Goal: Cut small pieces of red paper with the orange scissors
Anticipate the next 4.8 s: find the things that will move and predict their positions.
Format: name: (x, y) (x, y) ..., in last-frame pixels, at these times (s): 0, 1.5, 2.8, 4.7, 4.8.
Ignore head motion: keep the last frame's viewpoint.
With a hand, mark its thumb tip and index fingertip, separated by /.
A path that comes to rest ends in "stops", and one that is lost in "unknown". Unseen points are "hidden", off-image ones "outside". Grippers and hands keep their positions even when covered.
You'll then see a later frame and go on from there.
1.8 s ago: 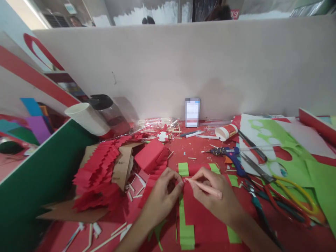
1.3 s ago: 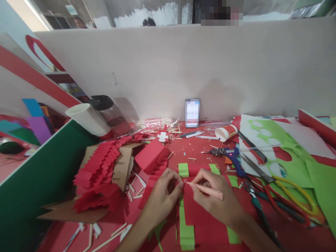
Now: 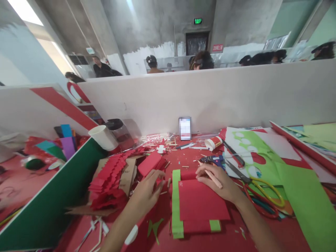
pink pen: (212, 177) (201, 166) (198, 166) hidden (198, 153)
red paper sheet: (202, 200) (196, 183) (186, 180) (184, 180) (186, 178)
left hand: (164, 181)/(166, 180) (177, 188)/(184, 181) (174, 193)/(177, 189) (172, 188)/(175, 191) (172, 188)/(174, 192)
right hand: (199, 179)/(198, 177) (192, 168)/(191, 169) (191, 164)/(185, 163) unknown

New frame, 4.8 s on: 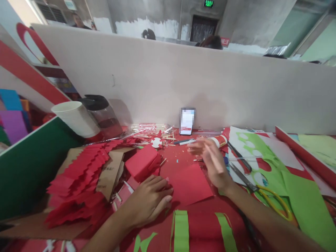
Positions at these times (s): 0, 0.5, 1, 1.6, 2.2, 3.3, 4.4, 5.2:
pink pen: (213, 157) (184, 172) stops
right hand: (202, 151)/(193, 145) (171, 174)/(173, 179) (176, 176)/(177, 180) (178, 179)/(176, 182) (178, 176)/(178, 181) (176, 177)/(175, 182) (177, 175)/(177, 181) (179, 177)/(179, 182)

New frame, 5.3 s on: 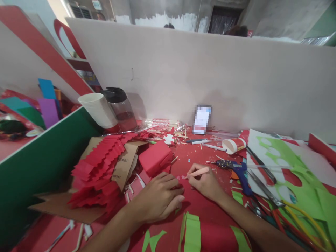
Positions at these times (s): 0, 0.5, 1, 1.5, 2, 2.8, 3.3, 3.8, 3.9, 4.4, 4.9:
pink pen: (198, 172) (217, 161) (231, 191) (228, 193) (223, 198) (191, 158) stops
red paper sheet: (196, 193) (196, 193) (196, 193) (196, 193) (196, 193) (196, 193) (196, 193) (196, 193) (205, 183) (198, 149) (202, 158)
orange and yellow scissors: (284, 206) (284, 206) (284, 206) (284, 206) (284, 206) (284, 206) (273, 203) (274, 204) (271, 204) (299, 212) (231, 173)
left hand: (183, 197)/(180, 201) (184, 196)/(183, 197) (183, 208)/(179, 210) (195, 194)/(195, 194) (204, 200)/(204, 200) (179, 162)/(177, 166) unknown
right hand: (191, 178)/(191, 183) (204, 162)/(201, 163) (225, 189)/(229, 192) (229, 196)/(229, 194) (225, 200)/(224, 199) (251, 184)/(246, 175) (298, 220)/(283, 201) (289, 229)/(276, 200) (290, 229)/(275, 201) (295, 220)/(278, 196) (218, 168)/(226, 155)

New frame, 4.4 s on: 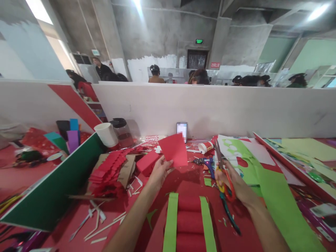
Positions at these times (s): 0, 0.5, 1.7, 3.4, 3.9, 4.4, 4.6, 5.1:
red paper sheet: (174, 150) (176, 155) (166, 143) (172, 146) (174, 143) (181, 141) (183, 143) (184, 144)
orange and yellow scissors: (223, 172) (193, 160) (195, 168) (196, 168) (195, 167) (200, 171) stops
left hand: (174, 162)/(170, 159) (182, 164)/(179, 170) (176, 147)/(180, 153) (181, 150)/(186, 158) (179, 149)/(181, 154) (183, 151)/(177, 157) (183, 153)/(178, 152) (183, 154)/(180, 149)
right hand: (217, 173)/(216, 167) (184, 157)/(190, 150) (189, 167)/(189, 169) (188, 165)/(191, 169) (189, 166)/(190, 171) (196, 168)/(193, 173) (194, 169)/(195, 175) (192, 170)/(192, 174)

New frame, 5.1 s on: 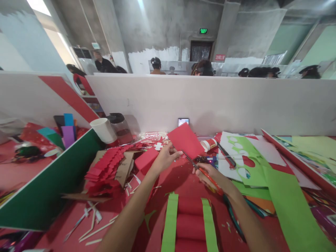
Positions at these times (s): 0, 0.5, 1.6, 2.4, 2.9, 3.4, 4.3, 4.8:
red paper sheet: (186, 141) (184, 140) (176, 143) (172, 142) (171, 167) (177, 180) stops
orange and yellow scissors: (202, 172) (201, 171) (199, 167) (199, 167) (218, 163) (217, 160) (212, 162) (214, 161)
left hand: (185, 153)/(182, 147) (184, 152)/(179, 151) (186, 149)/(187, 156) (183, 146)/(184, 156) (167, 182)/(160, 186) (175, 154)/(174, 153) (181, 154)/(182, 154) (178, 150)/(181, 149)
right hand: (193, 171)/(194, 175) (192, 175)/(195, 175) (192, 166)/(194, 169) (194, 168)/(193, 169) (221, 160)/(208, 159) (216, 156)/(207, 158) (209, 155)/(204, 160) (211, 155)/(207, 162)

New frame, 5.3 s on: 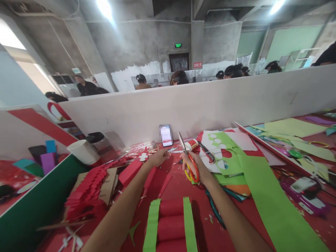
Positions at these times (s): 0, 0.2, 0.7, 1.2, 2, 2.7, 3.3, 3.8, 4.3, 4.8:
orange and yellow scissors: (188, 160) (186, 160) (178, 166) (178, 164) (180, 164) (170, 174) stops
tiny red paper piece: (169, 155) (169, 161) (168, 171) (167, 169) (167, 168) (155, 159) stops
left hand: (169, 158)/(169, 158) (169, 161)/(167, 160) (164, 173)/(168, 179) (168, 171)/(167, 173) (167, 168)/(166, 174) (155, 161)/(155, 165) stops
right hand: (181, 156)/(181, 160) (178, 160)/(180, 159) (170, 172)/(173, 165) (169, 172)/(173, 162) (169, 169)/(175, 162) (162, 177)/(164, 176) (160, 180)/(163, 180) stops

